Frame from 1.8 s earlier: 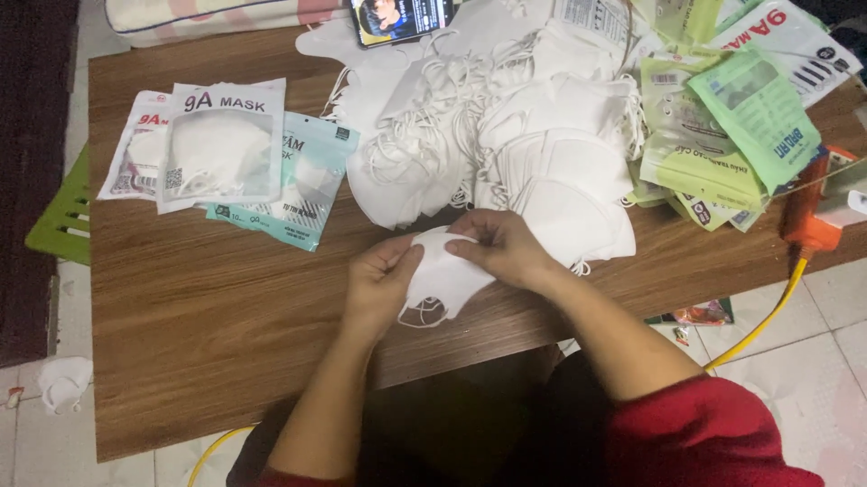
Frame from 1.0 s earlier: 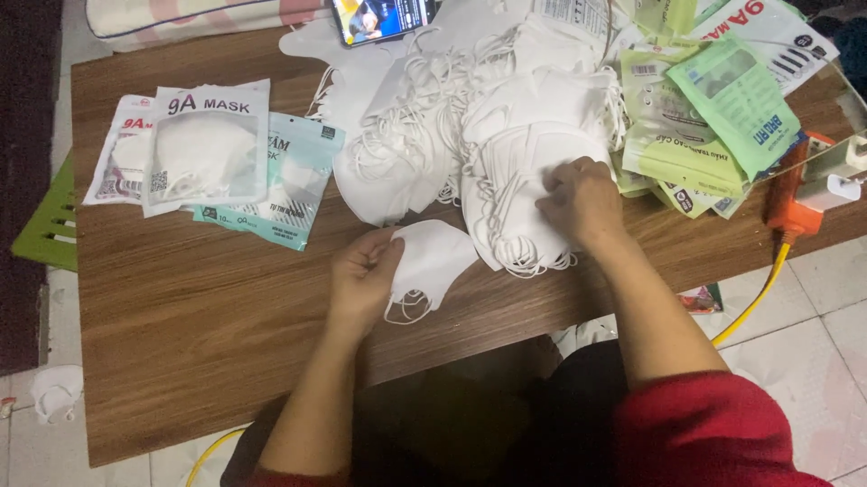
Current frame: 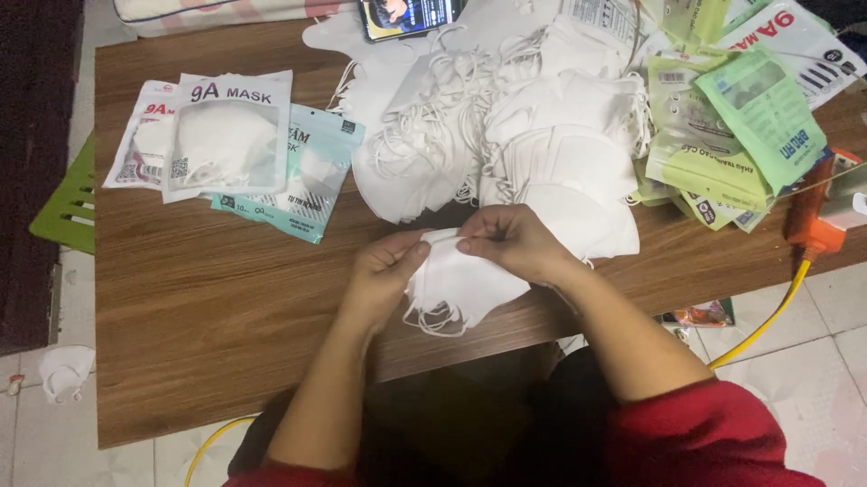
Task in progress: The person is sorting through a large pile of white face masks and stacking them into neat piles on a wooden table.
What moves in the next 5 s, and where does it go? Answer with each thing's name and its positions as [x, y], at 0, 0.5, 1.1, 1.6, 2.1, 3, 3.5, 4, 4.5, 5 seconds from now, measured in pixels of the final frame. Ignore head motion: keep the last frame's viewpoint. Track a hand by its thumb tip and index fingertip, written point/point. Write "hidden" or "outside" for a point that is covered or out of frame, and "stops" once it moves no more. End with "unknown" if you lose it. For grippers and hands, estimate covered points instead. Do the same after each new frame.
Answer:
stack of white face masks: [436, 277] [446, 281] [449, 277] [451, 265] [448, 264] [444, 274] [449, 270] [452, 270] [442, 264] [442, 282]
white face mask: [580, 221] [580, 221] [580, 221] [580, 221] [564, 212] [489, 274] hidden hidden hidden hidden
white face mask: hidden hidden hidden hidden hidden [578, 213] [578, 213] [572, 211] [561, 196] [490, 285]
left hand: [423, 246]/[429, 235] [440, 258]/[438, 239] [431, 244]/[433, 225] [428, 253]/[440, 236] [429, 251]/[440, 234] [437, 249]/[443, 245] [424, 241]/[429, 241] [422, 242]/[426, 240] [414, 239]/[417, 238] [429, 252]/[438, 249]
right hand: [463, 252]/[462, 243] [458, 244]/[460, 241] [453, 242]/[454, 239] [534, 203]/[538, 185] [554, 216]/[563, 185] [478, 247]/[479, 232] [547, 212]/[557, 185] [550, 215]/[559, 193] [565, 194]/[571, 181] [477, 264]/[476, 262]

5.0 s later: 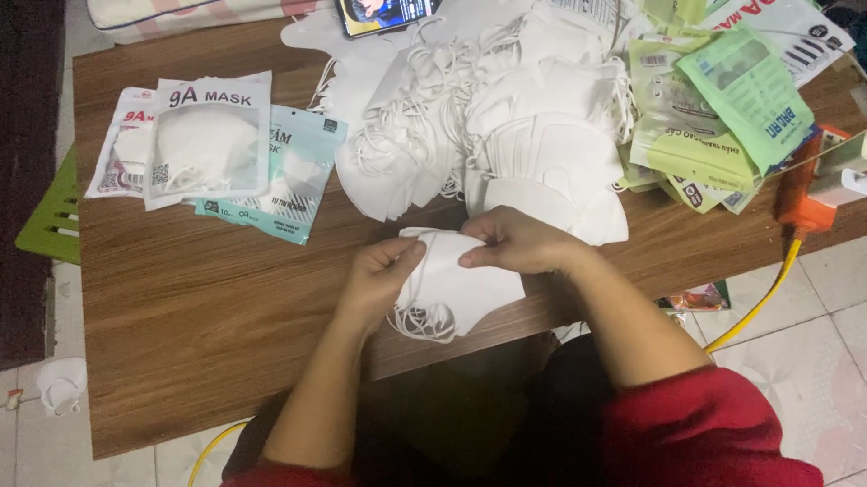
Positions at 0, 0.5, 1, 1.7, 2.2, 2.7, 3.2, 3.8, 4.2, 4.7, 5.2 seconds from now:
stack of white face masks: [431, 279] [440, 284] [433, 264] [428, 268] [440, 262] [434, 256] [433, 255] [416, 255] [426, 265] [432, 257] [438, 257]
white face mask: [542, 207] [542, 207] [530, 215] [464, 265] hidden hidden hidden hidden hidden hidden hidden
white face mask: hidden hidden hidden hidden hidden [556, 178] [556, 175] [482, 250] [467, 264] hidden hidden
left hand: [417, 248]/[426, 245] [428, 257]/[435, 253] [409, 242]/[413, 238] [410, 238]/[416, 236] [409, 239]/[410, 235] [406, 237]/[408, 233] [403, 234]/[407, 230] [400, 234]/[402, 229] [410, 234]/[415, 231] [413, 237]/[404, 233] [407, 237]/[405, 231]
right hand: [465, 259]/[465, 257] [460, 269]/[464, 261] [521, 204]/[528, 179] [460, 237]/[464, 229] [487, 205]/[485, 199] [563, 165]/[570, 125] [565, 161]/[567, 144] [481, 222]/[474, 211] [451, 231]/[451, 226] [496, 180]/[488, 161] [542, 168]/[551, 126]

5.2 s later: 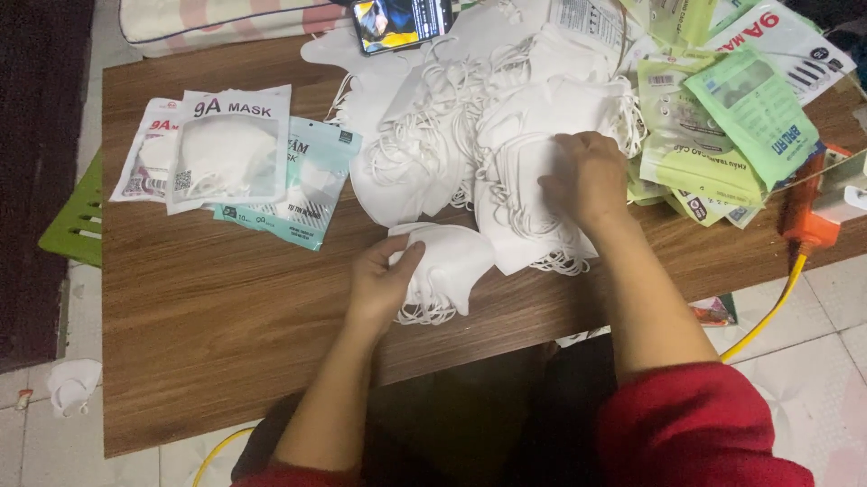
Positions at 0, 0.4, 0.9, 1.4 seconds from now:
white face mask: [549, 183] [535, 185] [473, 265] [463, 272]
right hand: [548, 182]/[557, 142] [557, 171]/[555, 159] [469, 239]/[465, 231] [459, 242]/[457, 235]

